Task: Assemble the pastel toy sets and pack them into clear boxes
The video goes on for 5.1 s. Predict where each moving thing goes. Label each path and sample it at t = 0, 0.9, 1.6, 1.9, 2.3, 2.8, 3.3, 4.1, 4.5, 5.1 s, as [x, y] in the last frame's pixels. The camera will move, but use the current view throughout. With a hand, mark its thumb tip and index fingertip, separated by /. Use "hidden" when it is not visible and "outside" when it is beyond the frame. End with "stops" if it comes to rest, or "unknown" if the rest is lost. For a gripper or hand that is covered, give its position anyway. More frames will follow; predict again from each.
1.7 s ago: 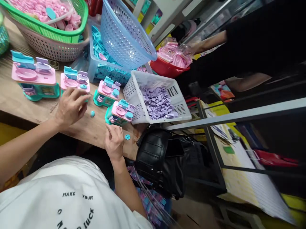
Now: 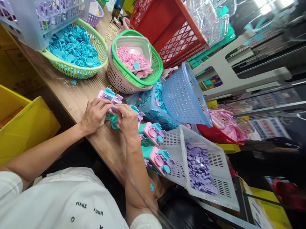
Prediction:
round blue toy lid: [152, 187] [155, 189] hidden hidden hidden hidden hidden hidden hidden [138, 118]
left hand: [106, 111]/[116, 105] [149, 182]/[156, 182] [147, 124]/[149, 121] [142, 123]/[148, 119] [143, 122]/[141, 120] [143, 121]/[142, 121] [138, 121]/[141, 121] [134, 121]/[139, 121] [141, 127]/[148, 123] [157, 138]/[157, 140]
right hand: [117, 109]/[111, 110] [155, 185]/[152, 180] [147, 115]/[147, 114] [146, 114]/[144, 114] [149, 124]/[143, 120] [165, 137]/[162, 135] [161, 130]/[154, 124] [142, 125]/[136, 118] [180, 138]/[173, 128] [185, 182]/[179, 171]

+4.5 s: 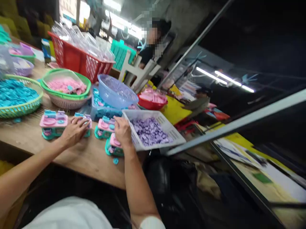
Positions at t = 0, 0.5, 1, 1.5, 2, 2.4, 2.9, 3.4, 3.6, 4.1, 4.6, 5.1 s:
pink and teal toy kitchen: [54, 124] [54, 124] [54, 124] [54, 124] [54, 124] [51, 125] [51, 126] [45, 139] [44, 140] [48, 140] [49, 140] [50, 137]
round blue toy lid: [116, 161] [116, 161] [111, 164] [86, 144] [62, 124] hidden hidden hidden hidden hidden hidden [55, 133]
left hand: [89, 130]/[93, 125] [110, 132]/[113, 134] [103, 149]/[109, 140] [63, 130]/[66, 123] [60, 122]/[65, 120] [54, 116]/[52, 108] [56, 117]/[50, 112] unknown
right hand: [115, 123]/[110, 119] [127, 147]/[122, 143] [111, 163]/[109, 160] [70, 128]/[65, 125] [64, 124]/[64, 123] [61, 125]/[62, 126] [57, 125]/[56, 123] [51, 138]/[53, 135] [52, 140]/[52, 138] [53, 138]/[53, 138] [52, 139]/[55, 140] [65, 140]/[63, 136]

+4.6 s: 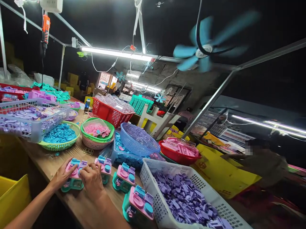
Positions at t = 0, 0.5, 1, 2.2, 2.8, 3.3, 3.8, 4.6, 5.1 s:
pink and teal toy kitchen: [139, 206] [139, 206] [139, 206] [123, 201] [115, 197] [113, 197] [112, 196] [117, 201] [116, 197]
clear plastic box cover: hidden hidden hidden hidden [136, 182] [136, 198] [136, 228] [141, 221] [136, 218]
left hand: [76, 164]/[74, 159] [73, 161]/[68, 150] [109, 193]/[117, 189] [113, 200]/[114, 183] [108, 216]/[106, 181] [107, 214]/[103, 180] [110, 212]/[105, 179] [114, 218]/[120, 179] [117, 213]/[117, 178]
right hand: [79, 174]/[80, 176] [90, 179]/[89, 174] [186, 221]/[179, 214] unknown

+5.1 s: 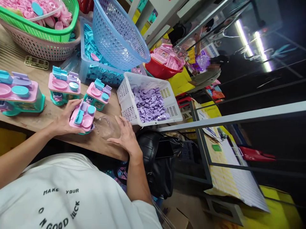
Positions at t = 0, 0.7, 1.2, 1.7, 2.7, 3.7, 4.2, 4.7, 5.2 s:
pink and teal toy kitchen: [83, 118] [91, 122] [100, 125] [99, 126] [100, 127] [98, 128] [95, 125] stops
clear plastic box cover: [105, 127] [117, 124] [89, 120] [89, 119] [89, 121] stops
left hand: [85, 131]/[82, 100] [96, 135]/[89, 105] [102, 139]/[93, 108] [103, 138]/[93, 108] [102, 137]/[93, 110] [101, 137]/[93, 110] stops
right hand: [106, 140]/[113, 118] [106, 139]/[120, 108] [92, 134]/[88, 104] [91, 134]/[88, 104] [88, 137]/[89, 107] [92, 137]/[82, 110] [93, 134]/[82, 110] [92, 135]/[80, 110] [92, 136]/[84, 107]

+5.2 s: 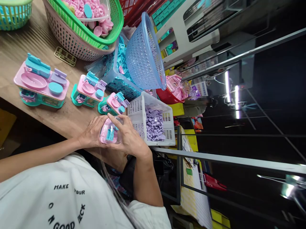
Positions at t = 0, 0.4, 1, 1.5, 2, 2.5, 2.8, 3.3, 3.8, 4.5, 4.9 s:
pink and teal toy kitchen: [110, 132] [113, 127] [129, 142] [129, 142] [129, 142] [129, 142] [129, 142] [129, 142] [129, 142] hidden hidden
pink and teal toy kitchen: [114, 105] [114, 105] [114, 105] [114, 105] [114, 105] [113, 104] [115, 116] [117, 122] [116, 133] [118, 136] [118, 135]
clear plastic box cover: [112, 131] [119, 129] [136, 143] [136, 143] [136, 143] [136, 143] [136, 143] [136, 143] hidden hidden hidden
clear plastic box cover: hidden hidden [150, 109] [164, 123] [99, 136] [102, 139] [103, 143] [136, 126] [127, 130] [122, 132] [122, 132]
left hand: [111, 145]/[111, 117] [110, 138]/[112, 114] [116, 131]/[125, 130] [148, 109]/[142, 104] [106, 134]/[106, 128] [116, 108]/[124, 88] [122, 123]/[120, 98] [118, 134]/[122, 109] [113, 147]/[120, 117] [114, 145]/[120, 121] [117, 147]/[120, 122]
right hand: [107, 144]/[107, 114] [107, 140]/[120, 113] [151, 112]/[147, 107] [180, 115]/[165, 112] [95, 144]/[103, 119] [103, 156]/[105, 127] [103, 157]/[104, 130] [130, 140]/[139, 112] [123, 143]/[126, 114] [115, 142]/[122, 118] [113, 142]/[122, 118]

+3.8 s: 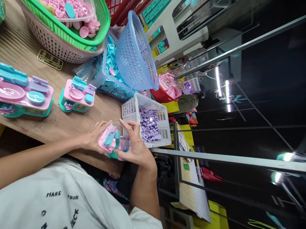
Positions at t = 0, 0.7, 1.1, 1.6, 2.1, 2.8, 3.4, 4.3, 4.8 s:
clear plastic box cover: [120, 136] [114, 139] [114, 139] [113, 139] [113, 140] [113, 141] [111, 139] [112, 139] [113, 140]
left hand: [107, 154]/[113, 122] [108, 152]/[113, 126] stops
right hand: [116, 150]/[118, 120] [108, 150]/[113, 125] [106, 150]/[114, 125] [106, 150]/[112, 125] [107, 152]/[112, 126] [107, 152]/[109, 128] [108, 152]/[103, 125] [108, 152]/[104, 126] [108, 152]/[107, 128]

